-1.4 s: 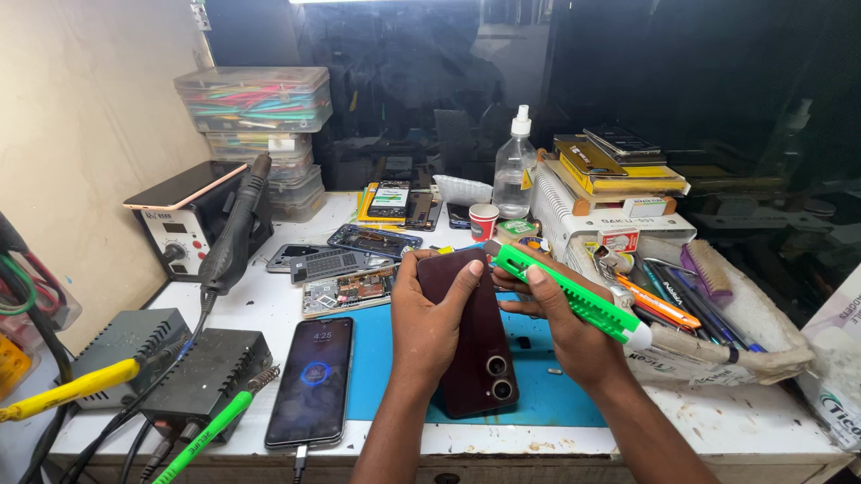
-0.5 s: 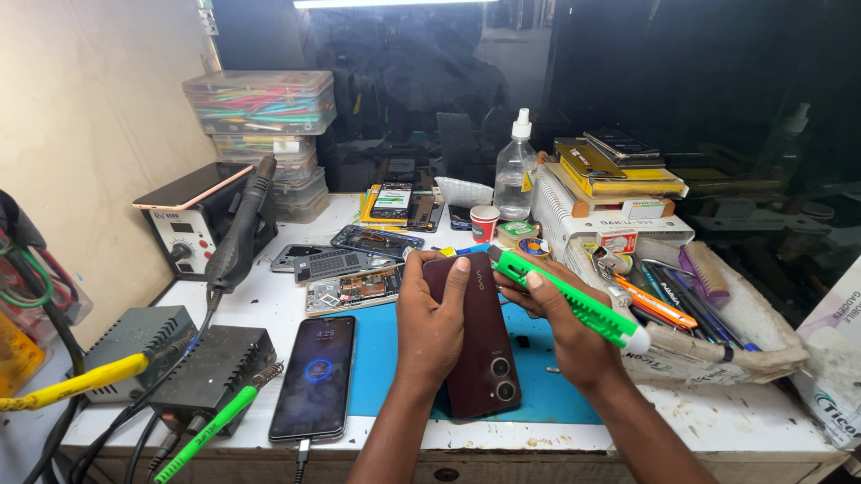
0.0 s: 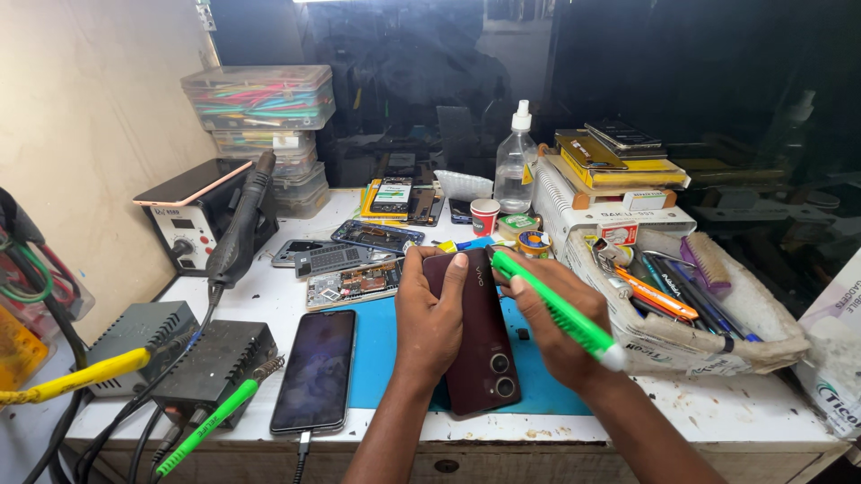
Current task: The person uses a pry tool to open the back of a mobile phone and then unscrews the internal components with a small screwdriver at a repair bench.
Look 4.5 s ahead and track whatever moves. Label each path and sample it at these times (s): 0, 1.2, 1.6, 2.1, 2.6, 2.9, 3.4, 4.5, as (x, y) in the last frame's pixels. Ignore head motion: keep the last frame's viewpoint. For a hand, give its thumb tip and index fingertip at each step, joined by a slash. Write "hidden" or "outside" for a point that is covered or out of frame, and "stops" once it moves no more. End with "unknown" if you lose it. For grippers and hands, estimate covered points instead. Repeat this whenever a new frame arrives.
green utility knife: (554, 307) (587, 284) (563, 314) (586, 286) (589, 286) (590, 284) (591, 288) (581, 304)
right hand: (519, 285)/(507, 253) (559, 261)/(526, 243) (526, 291)/(510, 258) (560, 266)/(529, 245) (563, 264)/(529, 244) (565, 263)/(531, 244) (563, 266)/(531, 245) (548, 281)/(524, 256)

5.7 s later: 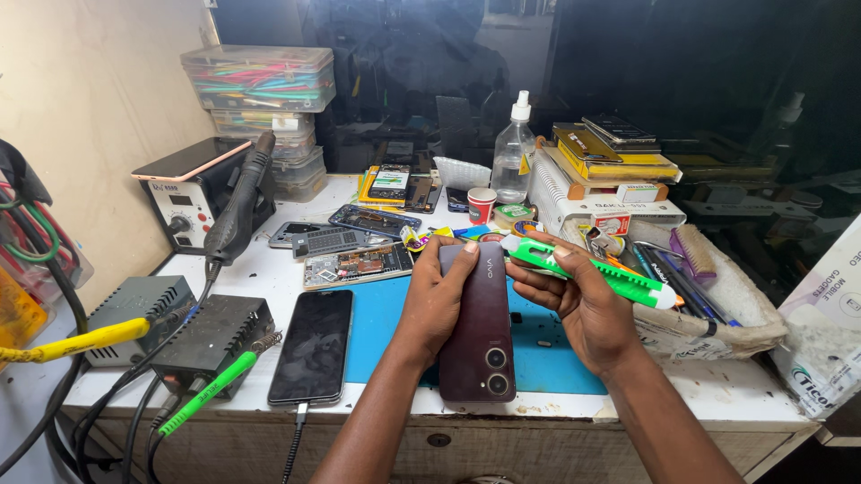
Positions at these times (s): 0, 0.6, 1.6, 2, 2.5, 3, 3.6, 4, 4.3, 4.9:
maroon Vivo smartphone: (476, 323) (473, 265) (467, 275) (461, 283) (448, 290) (444, 293) (442, 298) (450, 295) (462, 280) (470, 288)
green utility knife: (589, 270) (571, 201) (563, 219) (565, 221) (565, 224) (567, 230) (572, 226) (571, 225) (569, 213) (568, 210)
left hand: (473, 243)/(471, 251) (458, 192)/(457, 203) (457, 205)/(456, 219) (458, 212)/(454, 226) (463, 215)/(460, 228) (462, 220)/(461, 236) (468, 227)/(468, 246) (471, 222)/(471, 240) (466, 208)/(460, 215) (503, 245)/(489, 198)
right hand: (564, 250)/(530, 236) (547, 182)/(513, 175) (540, 201)/(507, 195) (542, 204)/(505, 201) (541, 208)/(503, 207) (535, 214)/(502, 212) (544, 214)/(507, 214) (545, 212)/(508, 213) (544, 196)/(508, 195) (551, 193)/(512, 198)

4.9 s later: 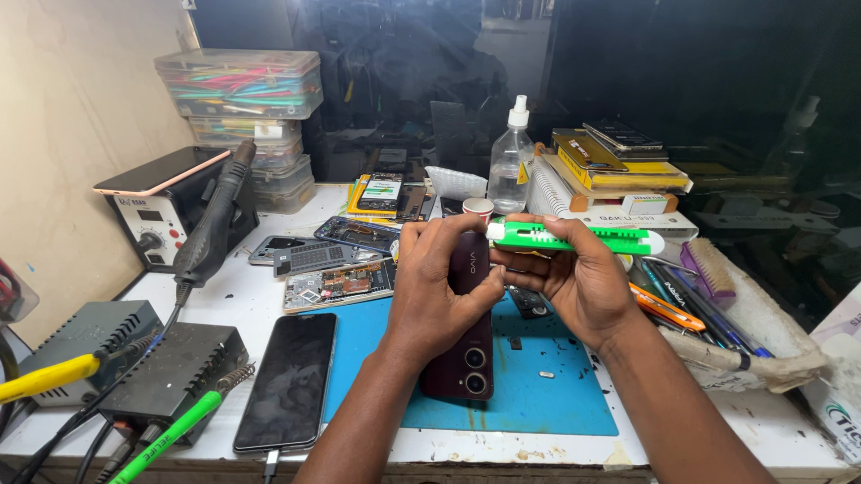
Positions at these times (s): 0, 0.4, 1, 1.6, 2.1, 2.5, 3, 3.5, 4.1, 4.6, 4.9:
maroon Vivo smartphone: (463, 328) (463, 329) (437, 319) (434, 319) (436, 319) (435, 322) (436, 319) (436, 323) (427, 317) stops
green utility knife: (576, 238) (572, 238) (577, 236) (508, 265) (495, 257) stops
left hand: (500, 277)/(483, 223) (499, 269)/(483, 226) (430, 232)/(408, 227) (428, 235)/(404, 228) (430, 234)/(407, 224) (435, 232)/(409, 226) (439, 227)/(409, 228) (415, 213)/(412, 223) (388, 210)/(402, 226) (371, 211)/(395, 229) (370, 215)/(397, 235)
right hand: (556, 217)/(510, 220) (553, 217)/(507, 219) (533, 227)/(528, 215) (493, 253)/(501, 282) (537, 218)/(542, 205) (678, 253)/(686, 242) (662, 284)/(658, 281) (699, 283)/(709, 294) (563, 254)/(564, 250) (466, 248)/(470, 235) (493, 220)/(502, 216)

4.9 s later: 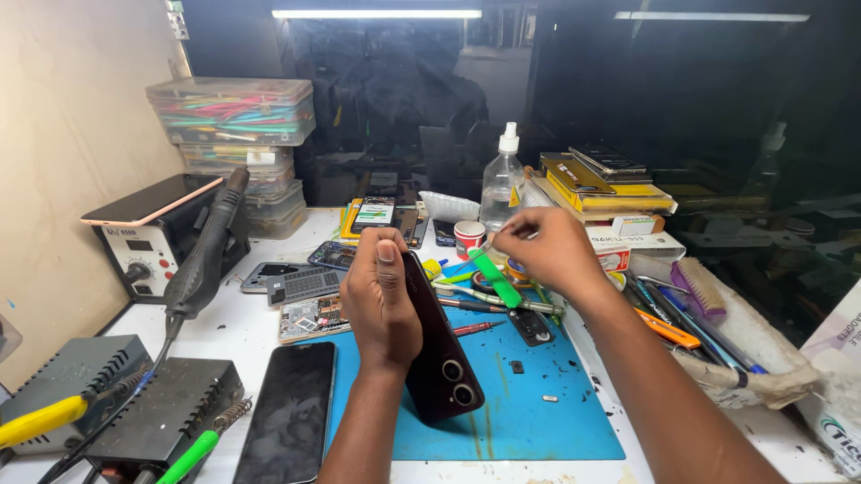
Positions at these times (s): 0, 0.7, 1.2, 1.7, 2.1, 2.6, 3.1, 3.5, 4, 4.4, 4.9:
maroon Vivo smartphone: (433, 342) (452, 343) (453, 341) (452, 338) (458, 338) (458, 347) (455, 327) (455, 341) stops
metal tweezers: (503, 238) (506, 221) (509, 219) (495, 199) (508, 206) (496, 211) (432, 192) (465, 211) (478, 221) stops
clear spray bottle: (502, 186) (502, 186) (502, 186) (502, 186) (502, 186) (502, 186) (501, 189) (521, 117) (555, 316) (537, 331) (531, 331)
left hand: (382, 241)/(405, 260) (421, 247)/(429, 254) (425, 247)/(435, 253) (405, 241)/(422, 237) (420, 236)/(438, 243) (470, 282)/(443, 256) (442, 266)/(406, 265) (459, 278)/(423, 270) (468, 282)/(439, 272) stops
right hand: (495, 242)/(503, 237) (500, 217)/(499, 216) (498, 216)/(500, 214) (476, 206)/(481, 200) (493, 203)/(489, 208) (535, 197)/(505, 207) (498, 152)/(526, 136) (535, 77)/(579, 46) (476, 252)/(451, 202) (453, 274)/(437, 241) (454, 275)/(446, 248)

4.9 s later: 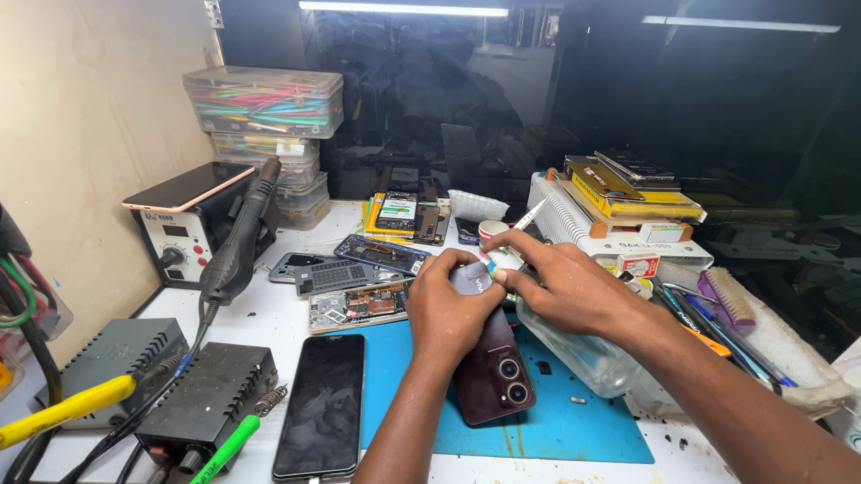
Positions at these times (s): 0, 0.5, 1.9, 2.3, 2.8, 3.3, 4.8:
maroon Vivo smartphone: (488, 347) (477, 334) (483, 336) (493, 341) stops
metal tweezers: (519, 227) (467, 215) (504, 204) (535, 217) (552, 223) (555, 216) (541, 229)
clear spray bottle: (568, 336) (585, 245) (548, 198) stops
left hand: (500, 284)/(477, 267) (471, 266)/(440, 261) (489, 269)/(450, 247) (511, 274)/(478, 251) (519, 273)/(487, 249) (514, 272)/(479, 255) (495, 255)/(484, 262)
right hand: (495, 278)/(485, 250) (569, 171)/(575, 149) (549, 160)/(563, 163) (520, 226)/(511, 222) (528, 235)/(525, 224) (540, 222)/(534, 219) (528, 234)/(516, 238)

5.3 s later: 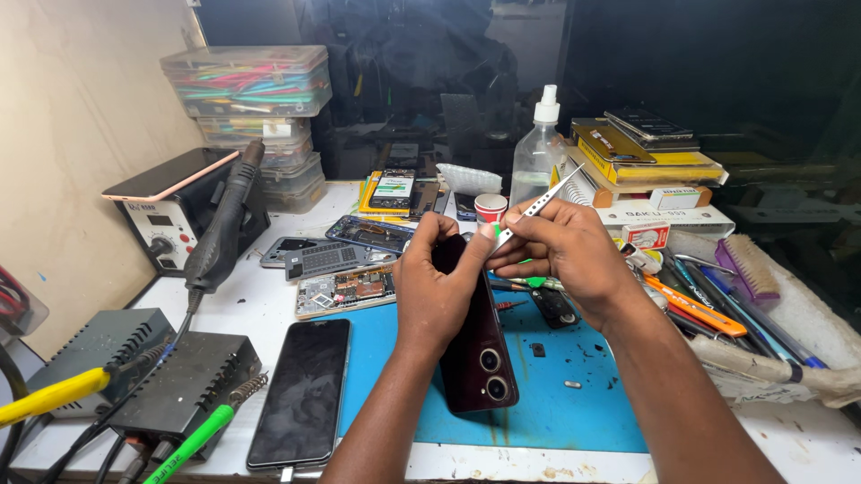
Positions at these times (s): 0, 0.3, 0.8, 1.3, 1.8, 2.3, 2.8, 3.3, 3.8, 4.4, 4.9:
metal tweezers: (533, 210) (531, 214) (523, 229) (523, 247) (527, 245) (537, 259) (532, 272) (532, 277) (551, 286) (548, 298) (565, 293)
left hand: (487, 234)/(460, 252) (471, 236)/(461, 242) (467, 236)/(457, 249) (467, 247)/(455, 252) (457, 246)/(450, 252) (456, 247)/(451, 252) (454, 246)/(451, 250) (451, 244)/(452, 247) (461, 243)/(453, 252) (467, 247)/(459, 259) (483, 259)/(467, 264)
right hand: (516, 213)/(504, 230) (514, 215)/(510, 235) (509, 236)/(503, 254) (519, 243)/(504, 259) (515, 250)/(508, 271) (526, 259)/(518, 281) (523, 268)/(509, 289) (522, 273)/(508, 297) (533, 293)/(517, 310) (542, 296)/(521, 313) (541, 301)/(522, 317)

